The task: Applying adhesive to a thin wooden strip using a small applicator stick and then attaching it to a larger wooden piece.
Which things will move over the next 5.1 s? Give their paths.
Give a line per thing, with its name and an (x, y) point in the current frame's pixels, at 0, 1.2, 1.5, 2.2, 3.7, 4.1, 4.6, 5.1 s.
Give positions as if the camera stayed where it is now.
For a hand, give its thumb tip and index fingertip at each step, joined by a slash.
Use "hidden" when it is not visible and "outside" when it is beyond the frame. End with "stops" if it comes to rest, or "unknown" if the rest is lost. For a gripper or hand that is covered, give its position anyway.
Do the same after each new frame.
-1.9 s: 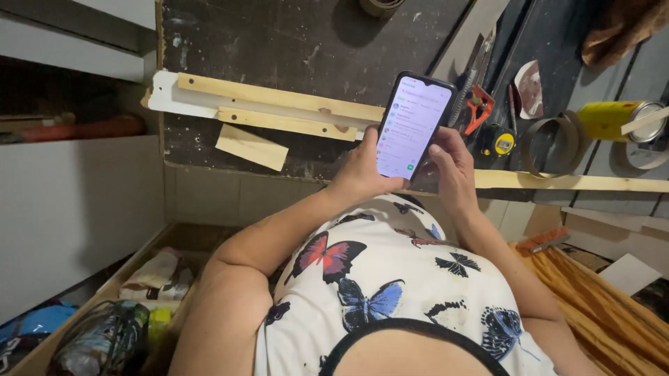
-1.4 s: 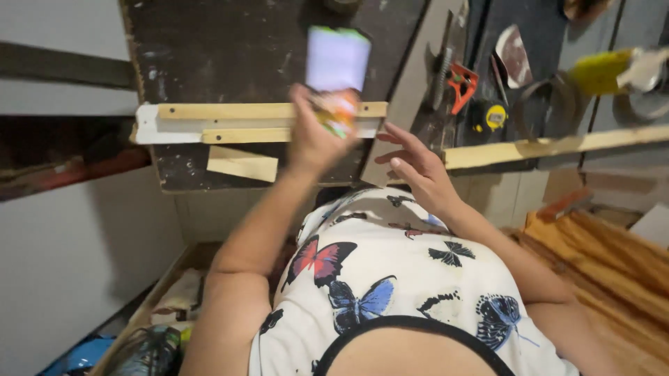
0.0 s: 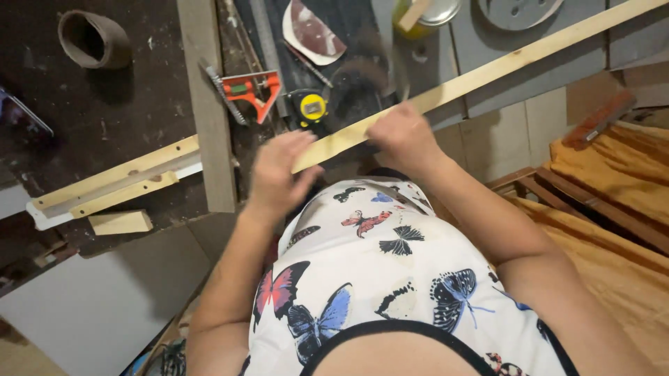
thin curled edge-banding strip: (371, 89) (385, 137) (433, 103) (314, 99) (322, 105) stops
small applicator stick: (414, 14) (414, 14) (414, 14) (414, 14) (371, 93) (376, 97) stops
silver and black utility knife: (225, 96) (225, 96) (225, 96) (225, 96) (225, 96) (214, 73) (213, 91) (212, 108)
left hand: (319, 166)/(312, 139) (338, 155)/(322, 129) (389, 125)/(368, 98) (351, 134)/(333, 113) (369, 119)/(361, 128) (223, 69)/(207, 77) (199, 76)/(197, 83) (172, 120)/(177, 117)
right hand: (380, 137)/(372, 135) (499, 95)/(476, 94) (481, 95)/(478, 75) (439, 37)/outside (428, 33)/outside (428, 37)/outside (431, 42)/outside (415, 31)/outside

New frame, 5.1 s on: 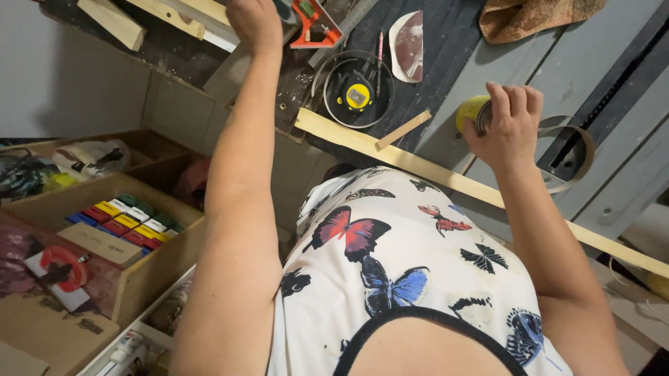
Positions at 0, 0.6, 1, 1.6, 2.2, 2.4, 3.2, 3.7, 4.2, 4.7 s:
round metal can lid: (487, 116) (477, 115) (487, 116) (482, 116) (469, 117) (467, 116) (467, 117) (465, 118) (464, 120) (464, 124)
orange combination square with steel rule: (317, 26) (300, 10) (303, 0) (332, 14) (369, 11) (377, 11) (337, 33) (339, 63) (350, 7) outside
silver and black utility knife: (284, 10) (268, 25) stops
left hand: outside (357, 27)/outside (360, 6)/outside (388, 89)/(410, 61) (399, 75)/(436, 77) (399, 72)/(442, 80) (380, 93)/(414, 83) (378, 104)/(405, 90) (409, 35)/(434, 3) outside
right hand: (468, 113)/(488, 85) (462, 113)/(483, 78) (461, 129)/(508, 90) (466, 138)/(508, 87) (460, 145)/(494, 91) (460, 143)/(492, 91) (460, 141)/(492, 89) (459, 145)/(481, 98) (458, 150)/(484, 104) (474, 150)/(483, 99)

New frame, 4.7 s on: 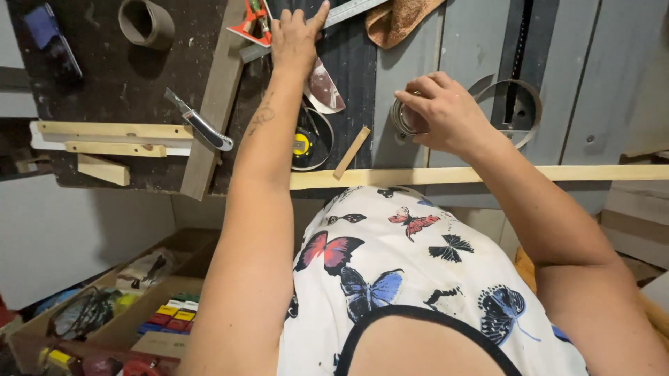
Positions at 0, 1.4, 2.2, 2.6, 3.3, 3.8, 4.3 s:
thin curled edge-banding strip: (314, 139) (306, 135) (237, 48) (271, 101) (376, 112) (386, 96) (353, 131)
small applicator stick: (352, 153) (352, 153) (352, 153) (352, 153) (352, 153) (352, 153) (282, 29)
yellow adhesive can: (408, 116) outside stops
round metal can lid: (412, 115) outside stops
left hand: (311, 31)/(327, 2) (274, 148)/(267, 150) (159, 67)/(162, 71) (123, 37)/(131, 42) (238, 60)/(246, 63) (249, 66)/(248, 56) (247, 36)/(236, 21)
right hand: (417, 139)/(398, 94) (493, 68)/(500, 68) (227, 97)/(232, 103) (368, 117)/(374, 127) (499, 146)/(503, 132) (320, 106)/(307, 91) (301, 95)/(276, 81)

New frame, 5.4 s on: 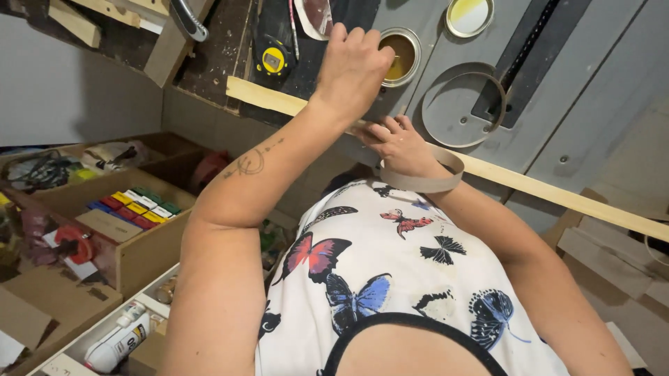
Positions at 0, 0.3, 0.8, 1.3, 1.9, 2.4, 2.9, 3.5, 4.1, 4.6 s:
thin curled edge-banding strip: (421, 180) (422, 180) (424, 183) (424, 182) (424, 184) (423, 182) (419, 174) (423, 171) (393, 140) (391, 140)
small applicator stick: (390, 61) (389, 66) (377, 59) (376, 52) (380, 46) (333, 113) (311, 134) (315, 134) (327, 133) (333, 135)
left hand: (365, 61)/(374, 68) (370, 64)/(375, 65) (363, 64)/(372, 61) (365, 63)/(373, 61) (361, 56)/(372, 53) (324, 127)/(329, 121) (312, 140)/(316, 139) (319, 141)/(320, 133) (329, 144)/(329, 135) (337, 146)/(335, 137)
right hand: (383, 148)/(358, 132) (382, 148)/(357, 128) (384, 147)/(356, 130) (384, 147)/(356, 129) (384, 147)/(356, 129) (379, 146)/(358, 135) (365, 144)/(358, 139) (371, 144)/(359, 139) (417, 155)/(398, 150) (417, 155)/(397, 149)

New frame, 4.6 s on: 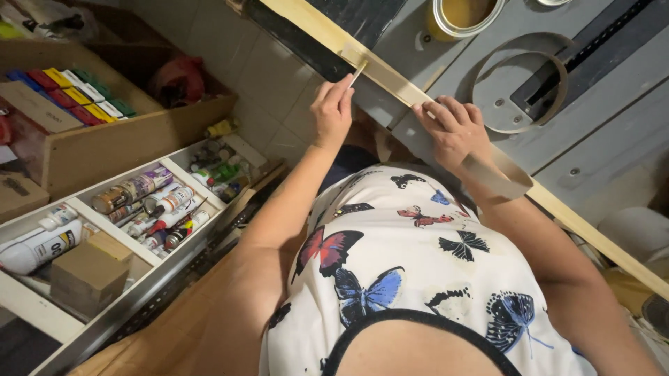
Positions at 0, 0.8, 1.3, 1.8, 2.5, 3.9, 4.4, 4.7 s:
thin curled edge-banding strip: (415, 98) (423, 105) (433, 109) (429, 106) (426, 106) (427, 106) (458, 132) (459, 131)
small applicator stick: (358, 72) (408, 111) (351, 72) (343, 61) (363, 84) (388, 91) (410, 106) (434, 121)
left hand: (350, 87)/(352, 76) (400, 122)/(401, 112) (344, 90)/(345, 80) (338, 78)/(337, 67) (359, 101)/(357, 89) (380, 104)/(387, 94) (400, 118)/(403, 107) (424, 133)/(425, 122)
right hand: (437, 123)/(418, 111) (435, 129)/(420, 112) (443, 121)/(430, 115) (440, 122)/(429, 114) (440, 127)/(424, 110) (442, 121)/(426, 113) (484, 159)/(465, 146) (486, 159)/(465, 146)

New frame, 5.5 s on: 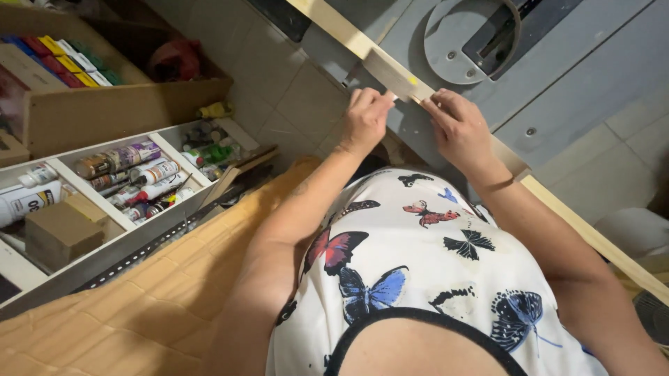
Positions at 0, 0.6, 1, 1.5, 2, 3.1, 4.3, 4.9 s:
thin curled edge-banding strip: (418, 91) (420, 94) (420, 93) (416, 91) (414, 88) (418, 92) (434, 106) (433, 108)
small applicator stick: (402, 90) (380, 73) (355, 50) (339, 41) (311, 19) (375, 71) (399, 95) (400, 103)
left hand: (392, 101)/(394, 93) (373, 88)/(373, 75) (348, 68)/(349, 53) (331, 54)/(332, 41) (307, 34)/(306, 20) (369, 86)/(368, 72) (393, 110)/(391, 105) (389, 105)/(388, 107)
right hand: (436, 117)/(426, 102) (434, 118)/(424, 102) (435, 114)/(426, 103) (436, 115)/(426, 105) (437, 113)/(427, 103) (437, 118)/(428, 105) (456, 133)/(443, 122) (457, 135)/(441, 121)

